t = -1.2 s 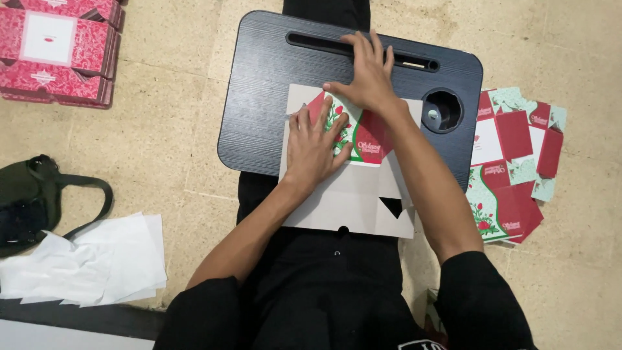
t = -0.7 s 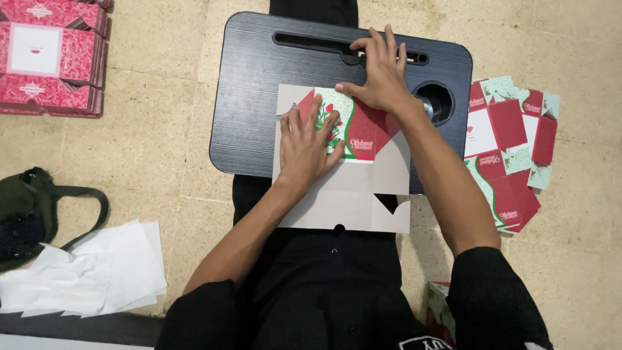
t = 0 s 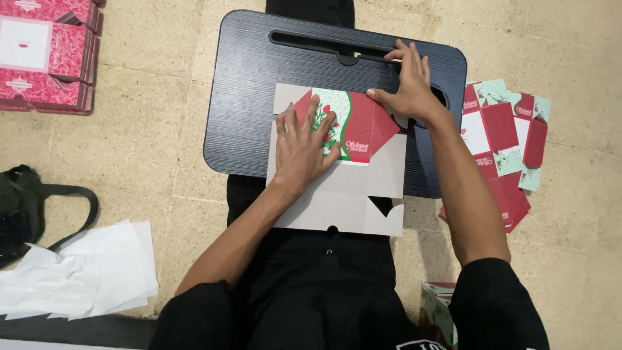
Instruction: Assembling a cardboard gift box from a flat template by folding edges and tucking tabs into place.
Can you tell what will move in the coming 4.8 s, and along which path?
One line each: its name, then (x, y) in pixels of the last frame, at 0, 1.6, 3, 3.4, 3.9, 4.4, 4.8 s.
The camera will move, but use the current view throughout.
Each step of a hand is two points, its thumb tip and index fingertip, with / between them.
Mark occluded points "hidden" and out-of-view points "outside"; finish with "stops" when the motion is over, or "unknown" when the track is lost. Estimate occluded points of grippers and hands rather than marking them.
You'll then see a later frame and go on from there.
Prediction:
flat cardboard gift box template: (338, 160) (339, 134) (343, 134) (345, 131) stops
right hand: (371, 96)/(387, 62) (399, 128)/(411, 111) (393, 129)/(404, 95) (358, 146)/(370, 97) (392, 94)/(420, 65) (375, 93)/(417, 57) (374, 114)/(414, 63)

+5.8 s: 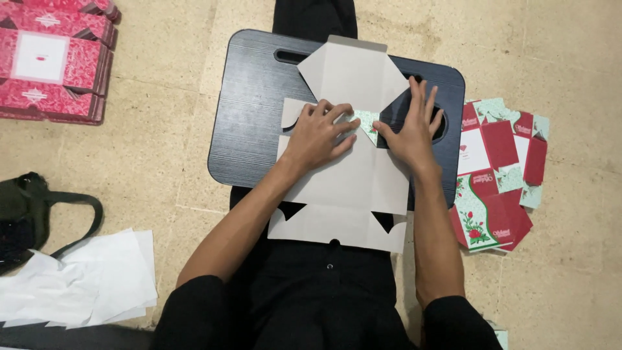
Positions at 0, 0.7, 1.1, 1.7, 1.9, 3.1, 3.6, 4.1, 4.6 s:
right hand: (373, 125)/(411, 79) (376, 115)/(411, 72) (375, 142)/(410, 94) (374, 129)/(405, 80) (375, 140)/(403, 90) (373, 129)/(415, 83) (373, 143)/(408, 96) (379, 114)/(416, 76) (374, 142)/(406, 98)

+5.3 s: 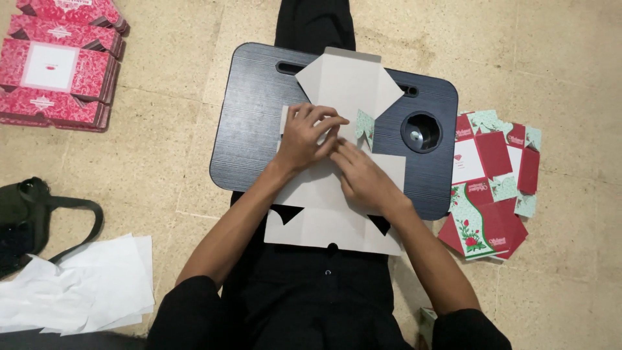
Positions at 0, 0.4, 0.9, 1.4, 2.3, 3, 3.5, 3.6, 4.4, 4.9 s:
left hand: (337, 128)/(344, 119) (285, 129)/(272, 112) (298, 121)/(284, 110) (337, 149)/(332, 130) (322, 120)/(317, 115) (323, 139)/(319, 117) (318, 116)/(318, 111) (318, 114)/(318, 111) (318, 136)/(316, 119) (320, 136)/(317, 113)
right hand: (342, 171)/(328, 153) (348, 145)/(357, 117) (339, 142)/(356, 115) (339, 146)/(345, 117) (341, 136)/(346, 126) stops

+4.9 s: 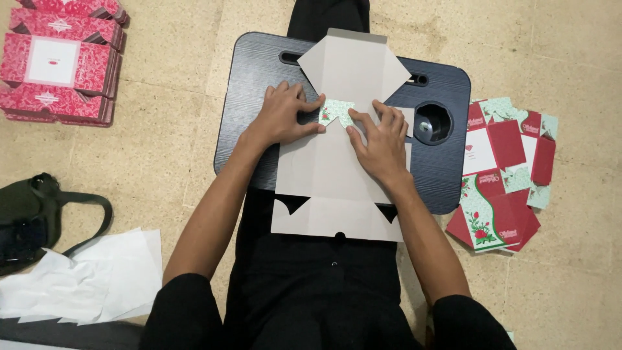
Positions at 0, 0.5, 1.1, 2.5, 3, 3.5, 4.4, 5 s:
flat cardboard gift box template: (347, 137) (347, 136) (347, 135) (348, 138) (344, 124) stops
left hand: (325, 125)/(322, 101) (324, 113)/(323, 107) (324, 125)/(321, 109) (307, 134)/(304, 116) (363, 185)/(367, 165) (358, 186)/(367, 165) (353, 180)/(349, 151) (356, 177)/(352, 150)
right hand: (348, 127)/(351, 115) (347, 125)/(350, 114) (349, 126)/(351, 114) (369, 180)/(378, 162) (397, 167)/(406, 154) (384, 177)/(389, 151) (369, 132)/(410, 98) (371, 126)/(408, 96)

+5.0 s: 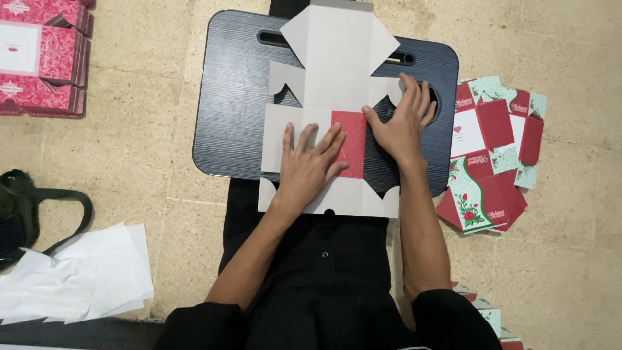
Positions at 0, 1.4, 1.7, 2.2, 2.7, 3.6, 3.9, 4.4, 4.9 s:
right hand: (364, 108)/(401, 75) (355, 175)/(385, 124) (369, 122)/(406, 82) (353, 152)/(380, 102) (356, 142)/(393, 94) (368, 127)/(410, 85) (364, 117)/(409, 73) (360, 166)/(395, 114) (368, 116)/(412, 72)

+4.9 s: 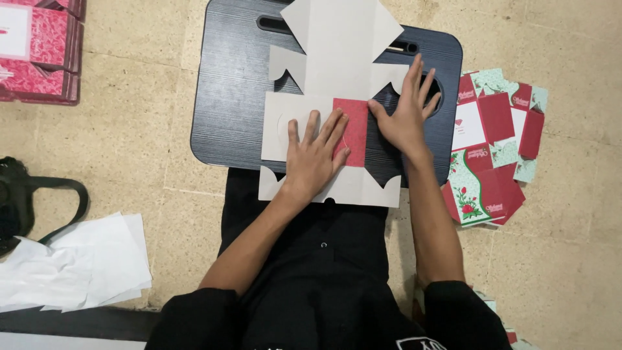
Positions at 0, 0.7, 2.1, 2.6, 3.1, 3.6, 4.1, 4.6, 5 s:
left hand: (349, 148)/(346, 118) (349, 148)/(344, 118) (282, 145)/(256, 118) (279, 145)/(261, 128) (318, 141)/(328, 122) (322, 141)/(337, 123) (321, 141)/(329, 125) (318, 143)/(317, 125) (301, 96)/(306, 90)
right hand: (368, 104)/(415, 60) (360, 151)/(396, 102) (319, 191)/(306, 185) (347, 166)/(354, 144) (351, 153)/(370, 119) (338, 148)/(338, 117) (331, 151)/(335, 125) (330, 152)/(330, 125) (330, 152)/(329, 126)

